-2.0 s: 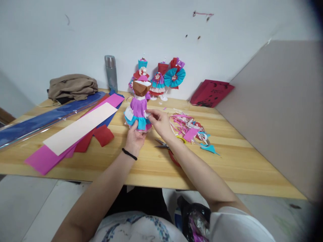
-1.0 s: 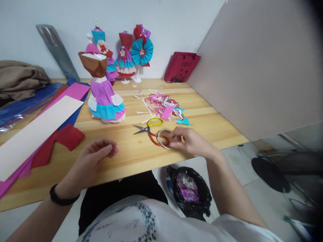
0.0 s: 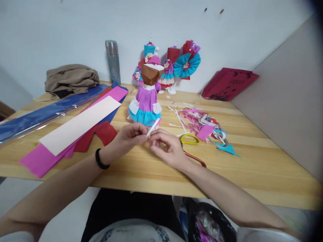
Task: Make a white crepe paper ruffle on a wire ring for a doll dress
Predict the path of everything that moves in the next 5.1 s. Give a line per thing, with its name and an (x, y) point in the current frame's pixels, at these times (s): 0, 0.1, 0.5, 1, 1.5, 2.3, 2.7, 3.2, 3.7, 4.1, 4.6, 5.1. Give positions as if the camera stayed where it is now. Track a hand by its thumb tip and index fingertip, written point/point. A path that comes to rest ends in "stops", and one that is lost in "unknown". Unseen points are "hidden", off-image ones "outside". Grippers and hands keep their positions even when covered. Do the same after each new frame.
paper doll with purple dress and brown hair: (147, 98) (147, 98) (147, 98) (147, 98) (147, 98) (147, 98) (147, 98) (147, 98) (147, 98) (147, 98) (147, 100) (151, 93)
thin white ring: (153, 128) (158, 132) (163, 133) (152, 142) (155, 145) (153, 140) (155, 140) (156, 143) (152, 147) (147, 150) stops
left hand: (151, 138)/(148, 140) (152, 143)/(149, 144) (153, 146)/(156, 146) (156, 143)/(150, 150) (153, 142)/(151, 143) (149, 137)/(144, 144) (151, 139)/(150, 145) (153, 141)/(145, 150) (111, 126)/(109, 125) (112, 118)/(112, 118) (108, 116)/(107, 115) (107, 116)/(106, 117)
right hand: (152, 144)/(149, 142) (163, 137)/(155, 135) (164, 141)/(163, 142) (149, 158)/(147, 158) (155, 151)/(155, 155) (170, 145)/(166, 147) (166, 133)/(161, 134) (158, 142)/(156, 148) (154, 150)/(153, 155) (165, 129)/(160, 128) (149, 53)/(147, 57) (152, 49)/(156, 53)

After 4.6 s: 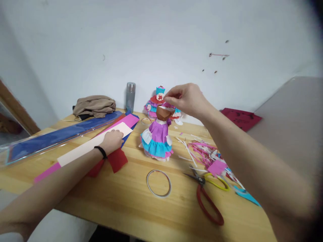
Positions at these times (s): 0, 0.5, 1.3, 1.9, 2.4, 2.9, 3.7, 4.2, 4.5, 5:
paper doll with purple dress and brown hair: (159, 131) (163, 124) (164, 123) stops
white crepe paper strip: (95, 143) (95, 144) (100, 143) (103, 142) (135, 166) (143, 168) (144, 160) (141, 174) (140, 173) (139, 172)
right hand: (167, 100)/(165, 102) (168, 95)/(171, 98) (173, 92)/(172, 90) (170, 140)/(164, 133) (162, 167)/(159, 157) (171, 167)/(170, 159) (178, 168)/(173, 169) (173, 178)/(170, 179) (172, 174)/(168, 174) (171, 170)/(168, 169)

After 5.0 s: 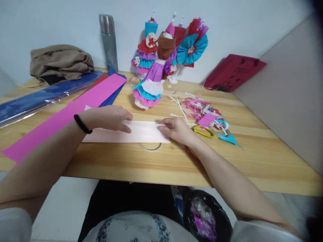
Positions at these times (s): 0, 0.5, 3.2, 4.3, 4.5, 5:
white crepe paper strip: (127, 133) (128, 132) (128, 126) stops
scissors with red and yellow handles: (192, 136) (191, 132) (188, 132) (186, 130) (186, 131) (183, 131)
left hand: (128, 127)/(122, 127) (125, 124)/(121, 126) (123, 123)/(120, 122) (121, 122)/(119, 121) (121, 123)/(119, 121) (120, 122)/(122, 121)
right hand: (161, 126)/(158, 126) (192, 144)/(189, 130) (190, 143)/(177, 134) (185, 140)/(179, 132) (185, 137)/(180, 132) (182, 140)/(175, 130)

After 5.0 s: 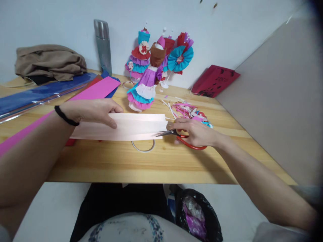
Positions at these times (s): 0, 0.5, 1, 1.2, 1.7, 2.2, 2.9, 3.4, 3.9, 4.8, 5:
scissors with red and yellow handles: (174, 132) (170, 132) (168, 132) (168, 132) (167, 132) (167, 131) (169, 131) (165, 133) (163, 134) (158, 133) (157, 133)
right hand: (174, 141)/(166, 132) (170, 141)/(166, 135) (169, 140)/(167, 136) (170, 137)/(168, 138) (166, 142)/(160, 133) (166, 141)/(159, 131) (169, 139)/(163, 129) (165, 142)/(164, 129) (163, 143)/(163, 131) unknown

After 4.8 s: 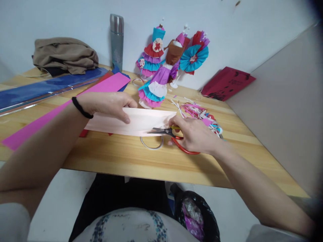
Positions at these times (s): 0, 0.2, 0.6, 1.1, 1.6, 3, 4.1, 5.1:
white crepe paper strip: (131, 123) (131, 123) (130, 124) (131, 123) (130, 123) (129, 124) (127, 125) (119, 116)
scissors with red and yellow handles: (168, 131) (167, 131) (164, 131) (165, 132) (161, 132) (157, 132) (153, 132) (166, 126)
left hand: (129, 121)/(130, 118) (129, 122)/(130, 118) (127, 122)/(128, 119) (128, 122)/(130, 118) (130, 124)/(132, 119) (128, 125)/(132, 120) (127, 125)/(135, 121) (115, 114)/(116, 112)

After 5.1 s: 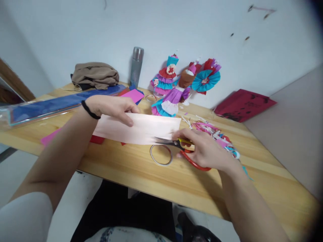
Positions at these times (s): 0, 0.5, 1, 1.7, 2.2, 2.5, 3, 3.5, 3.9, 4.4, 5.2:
white crepe paper strip: (135, 129) (132, 121) (129, 115) (131, 115) (131, 117) (132, 117) (132, 117) (132, 117) (132, 117) (135, 121) (135, 133)
scissors with red and yellow handles: (177, 143) (171, 116) (160, 117) (151, 117) (148, 121) (151, 119) (154, 116) (153, 117) (153, 117) (152, 115) (151, 114)
right hand: (176, 152)/(173, 139) (159, 124)/(163, 112) unknown

